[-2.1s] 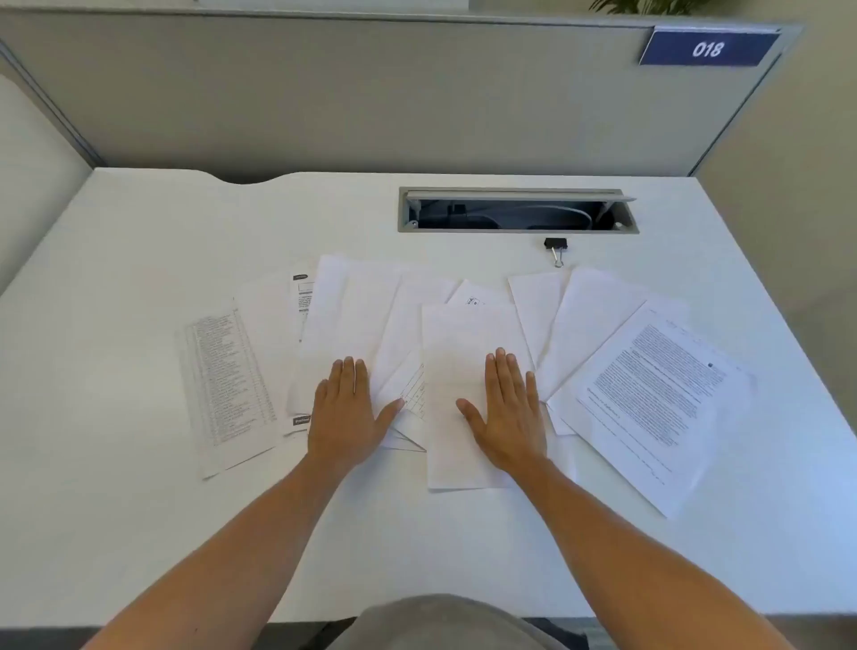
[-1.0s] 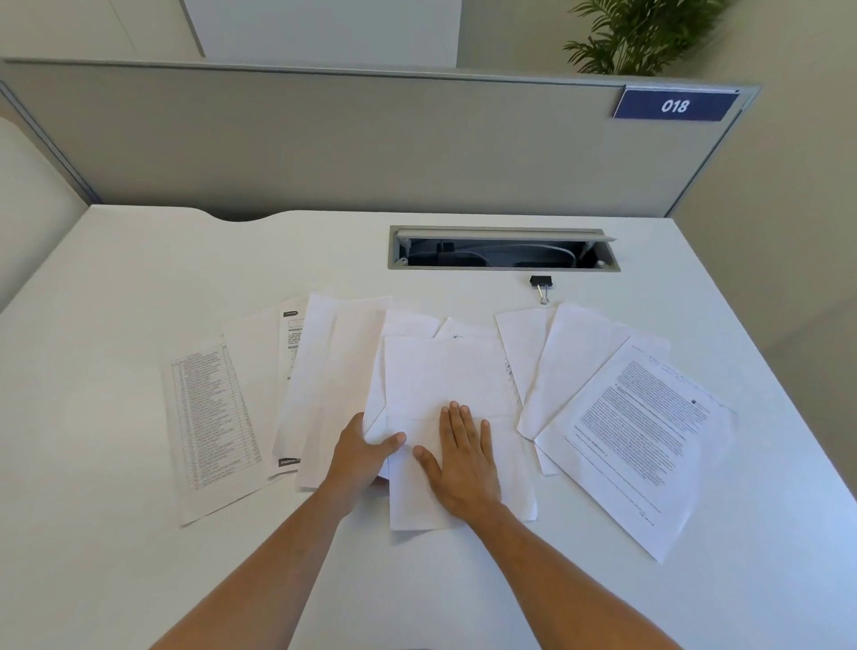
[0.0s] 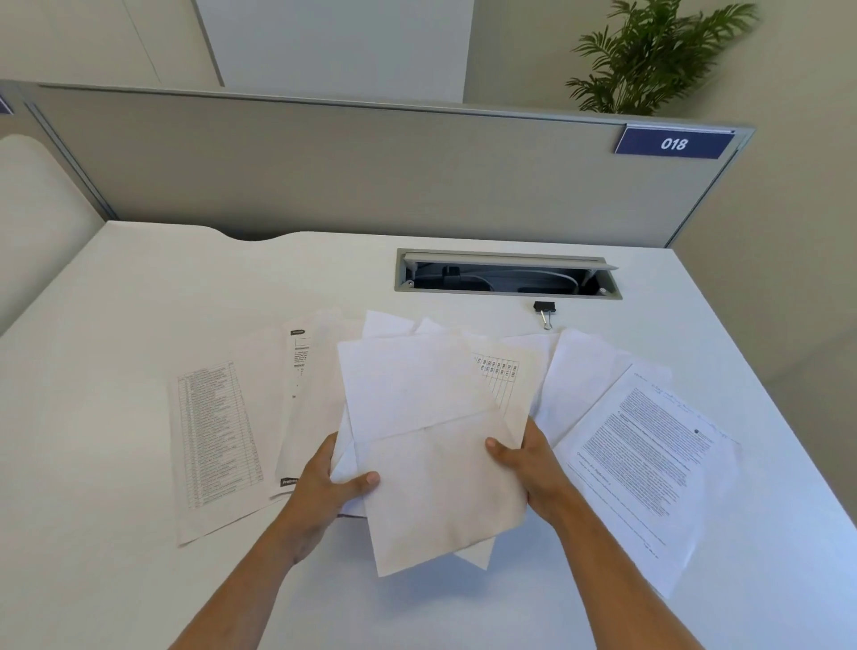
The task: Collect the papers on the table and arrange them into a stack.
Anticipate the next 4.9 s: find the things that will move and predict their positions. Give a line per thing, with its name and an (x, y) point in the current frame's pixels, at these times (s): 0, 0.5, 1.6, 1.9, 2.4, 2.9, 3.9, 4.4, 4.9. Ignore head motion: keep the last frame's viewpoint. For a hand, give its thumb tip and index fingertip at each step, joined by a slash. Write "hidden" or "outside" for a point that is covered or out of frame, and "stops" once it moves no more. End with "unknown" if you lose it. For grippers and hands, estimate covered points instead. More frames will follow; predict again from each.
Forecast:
bunch of creased white papers: (431, 440) (432, 405) (457, 391) (460, 398) (498, 376) (494, 447) (461, 450) (495, 558) hidden
blank white paper sheets: (323, 395) (323, 395) (323, 395) (323, 395) (323, 395) (368, 420) (389, 324) (449, 432) (441, 466)
left hand: (383, 473)/(369, 431) (378, 394)/(353, 356) (399, 416)/(370, 382) (404, 416)/(378, 388) (357, 425)/(334, 412) (358, 449)/(284, 428) (340, 333)/(330, 340) (379, 433)/(372, 432) (376, 443)/(371, 461)
right hand: (485, 441)/(491, 409) (491, 420)/(492, 398) (502, 423)/(513, 384) (503, 420)/(511, 391) (536, 407)/(549, 398) (534, 459)/(543, 446) (503, 456)/(512, 439) (534, 433)/(504, 449) (501, 456)/(504, 446)

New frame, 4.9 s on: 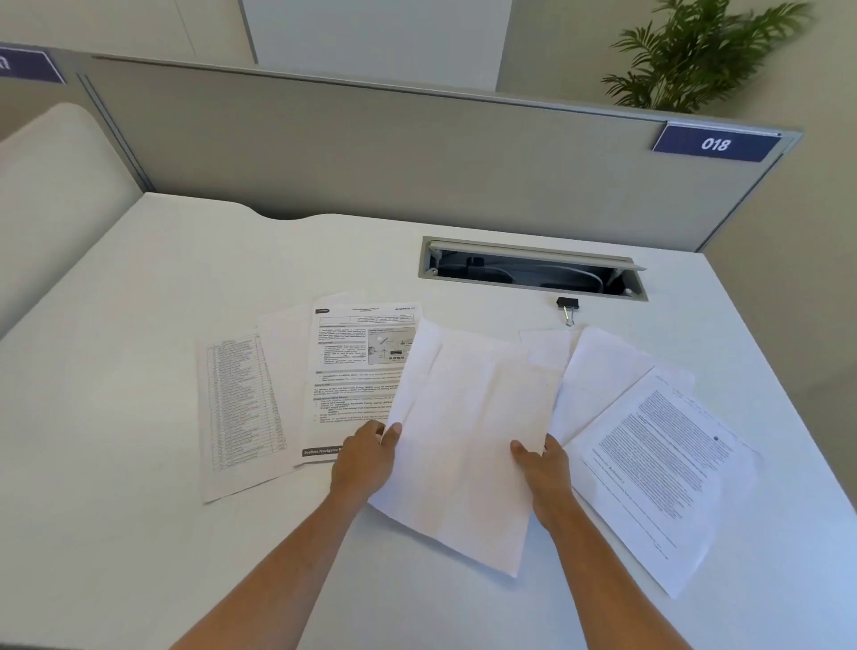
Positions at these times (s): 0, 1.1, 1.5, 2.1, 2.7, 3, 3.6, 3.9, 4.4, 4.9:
blank white paper sheets: (463, 442) (443, 445) (445, 449) (398, 515) (396, 519) (396, 520) (391, 520) (388, 514) hidden hidden
printed sheets with diagram and black banner: (351, 375) (352, 351) (367, 296) (451, 434) (448, 436) (448, 434) (443, 443) (471, 504) (444, 532) (449, 499)
paper printed with a table: (242, 409) (242, 409) (242, 409) (242, 409) (266, 397) (270, 395) (372, 321) (456, 372) (465, 418) (478, 383)
left hand: (394, 422)/(387, 440) (324, 382)/(306, 366) (358, 302)/(340, 274) (390, 444)/(370, 419) (299, 434)/(228, 433) (301, 432)/(236, 406) (375, 336)/(347, 301) (413, 413)/(381, 377) (419, 447)/(367, 419) (405, 374)/(379, 354)
right hand: (515, 445)/(519, 436) (495, 438)/(499, 426) (496, 437)/(499, 423) (526, 407)/(497, 409) (488, 442)/(498, 421) (488, 441)/(498, 421) (485, 440)/(495, 424) (523, 412)/(499, 414) (487, 439)/(504, 421) (511, 412)/(519, 382)

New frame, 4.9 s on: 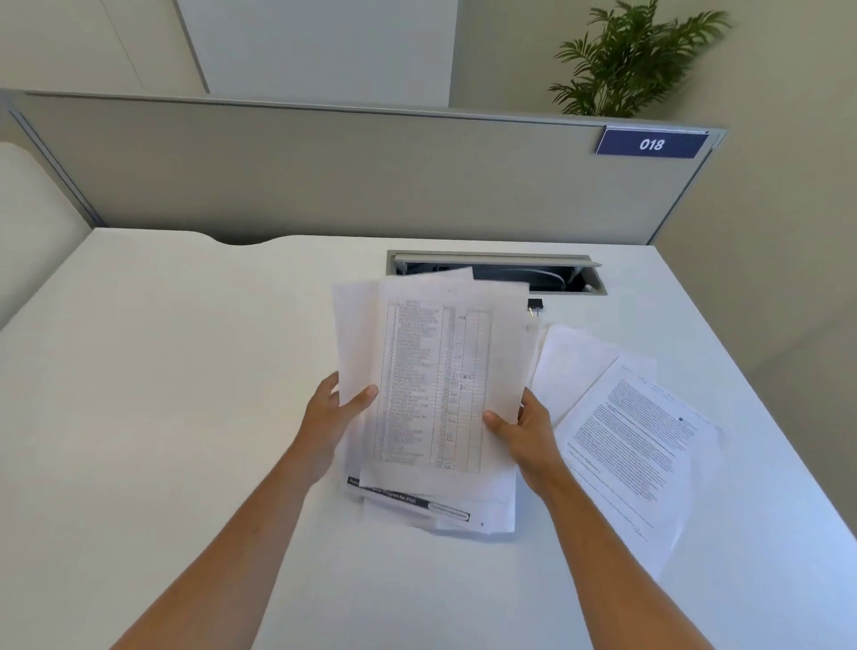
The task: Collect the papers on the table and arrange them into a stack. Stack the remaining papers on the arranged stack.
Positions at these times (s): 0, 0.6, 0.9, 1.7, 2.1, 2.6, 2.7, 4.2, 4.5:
paper printed with a table: (435, 391) (451, 364) (453, 367) (468, 365) (466, 374) (437, 428) (433, 441) (391, 485) (379, 519)
bunch of papers topped by a text page: (627, 445) (627, 445) (627, 445) (627, 445) (627, 445) (624, 442) (621, 440) (488, 430) (454, 431)
left hand: (377, 389)/(350, 372) (414, 371)/(378, 340) (406, 373)/(383, 347) (407, 378)/(384, 353) (415, 392)/(410, 376) (396, 430)/(392, 403) (391, 440)/(386, 414) (365, 427)/(375, 428) (385, 427)/(374, 428)
right hand: (484, 415)/(490, 386) (497, 381)/(507, 346) (493, 384)/(500, 358) (507, 386)/(524, 355) (499, 411)/(516, 379) (517, 462)/(582, 434) (520, 461)/(581, 433) (476, 507)/(445, 484) (412, 535)/(408, 492)

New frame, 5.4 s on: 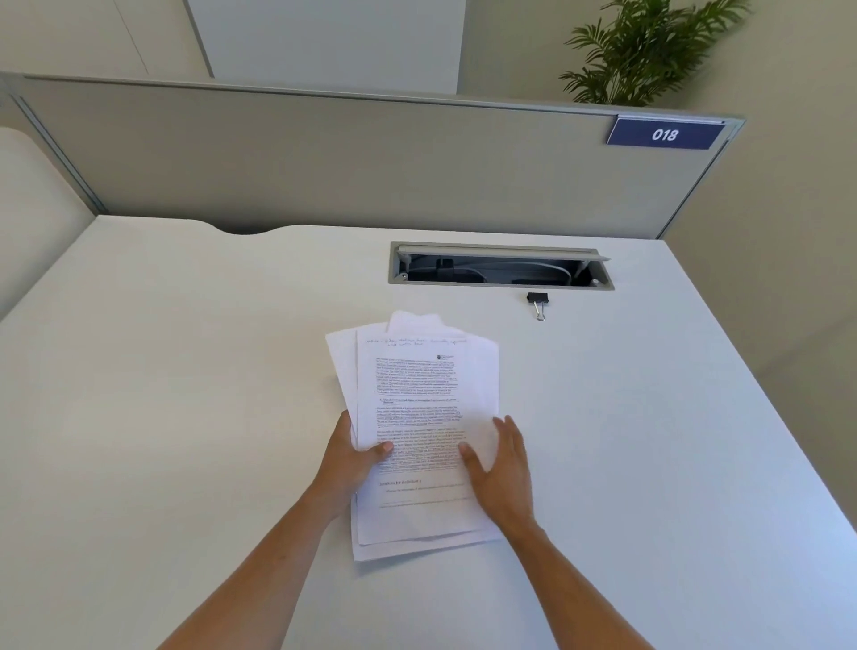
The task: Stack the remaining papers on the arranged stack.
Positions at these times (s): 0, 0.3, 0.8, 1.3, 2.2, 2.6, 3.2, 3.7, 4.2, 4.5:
bunch of papers topped by a text page: (423, 434) (435, 405) (459, 302) (444, 361) (450, 360) (449, 352) (450, 319) (474, 349) (462, 328) (453, 375)
left hand: (395, 446)/(374, 408) (399, 422)/(385, 373) (401, 347)/(383, 304) (406, 344)/(385, 312) (409, 367)/(390, 340) (405, 370)/(401, 354) (427, 361)/(421, 339) (374, 346)/(361, 325) (380, 331)/(370, 308) (379, 373)/(369, 349)
right hand: (463, 444)/(495, 418) (495, 407)/(510, 384) (522, 326)/(535, 306) (491, 369)/(501, 329) (492, 393)/(499, 357) (496, 392)/(493, 365) (495, 403)/(504, 375) (540, 381)/(545, 363) (537, 354)/(551, 322) (530, 391)/(535, 360)

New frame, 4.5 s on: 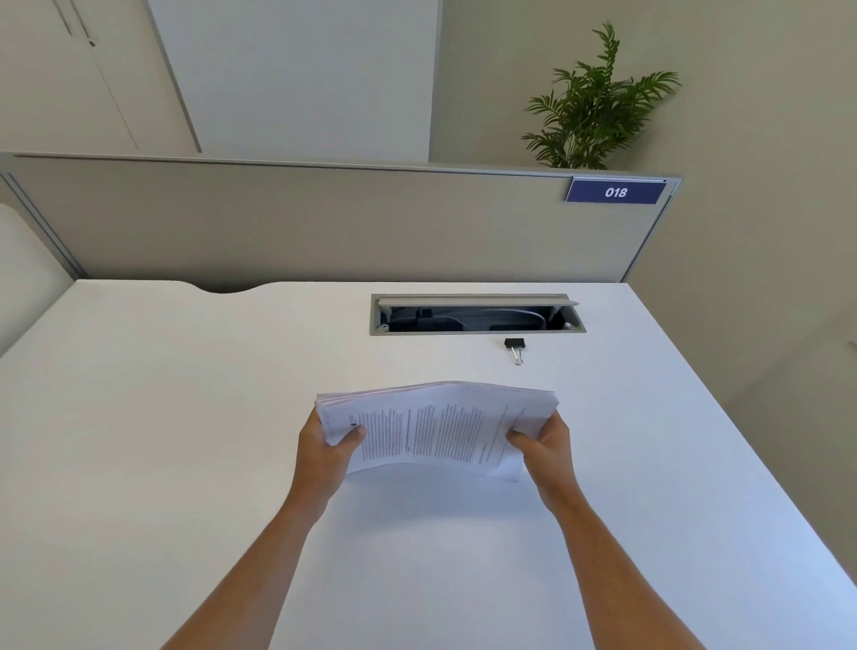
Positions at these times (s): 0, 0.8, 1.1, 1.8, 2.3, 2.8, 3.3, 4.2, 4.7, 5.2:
bunch of papers topped by a text page: (435, 429) (435, 428) (436, 422) (457, 399) (424, 397) (439, 393) (435, 401) (444, 418) (448, 432) (452, 438)
left hand: (362, 429)/(352, 405) (365, 432)/(347, 408) (363, 420)/(352, 406) (382, 412)/(371, 421) (397, 397)/(393, 384) (400, 387)/(403, 377) (396, 404)/(385, 382) (410, 400)/(394, 376) (406, 413)/(387, 386) (442, 417)/(437, 400)
right hand: (512, 439)/(515, 407) (509, 440)/(518, 407) (513, 433)/(517, 409) (517, 447)/(525, 426) (459, 471)/(472, 449) (487, 409)/(500, 380) (482, 414)/(484, 383) (494, 414)/(489, 393) (491, 417)/(488, 403) (492, 421)/(490, 403)

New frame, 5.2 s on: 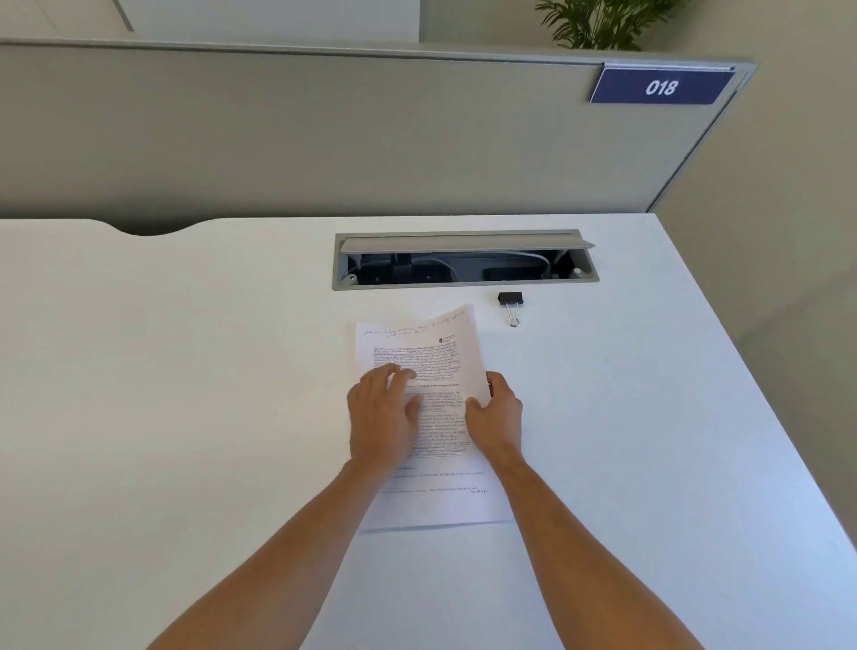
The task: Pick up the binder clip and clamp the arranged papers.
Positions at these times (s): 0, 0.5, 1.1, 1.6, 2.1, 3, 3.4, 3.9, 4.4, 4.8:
black binder clip: (510, 302) (510, 302) (509, 298) (492, 334) (452, 391) (406, 447) (397, 435) (380, 443) (388, 437) (380, 434)
left hand: (416, 400)/(410, 379) (446, 415)/(434, 382) (446, 416)/(434, 377) (447, 417)/(434, 377) (432, 405)/(435, 404) (399, 456)/(393, 457) (379, 437)/(387, 435) (362, 418)/(367, 418) (373, 409)/(382, 426) (374, 419)/(382, 417)
right hand: (477, 404)/(476, 380) (483, 385)/(501, 352) (491, 316)/(500, 293) (481, 332)/(482, 324) (442, 385)/(449, 385) (411, 436)/(413, 435) (381, 451)/(377, 432) (401, 430)/(384, 437) (402, 423)/(402, 430) (390, 439)/(395, 419)

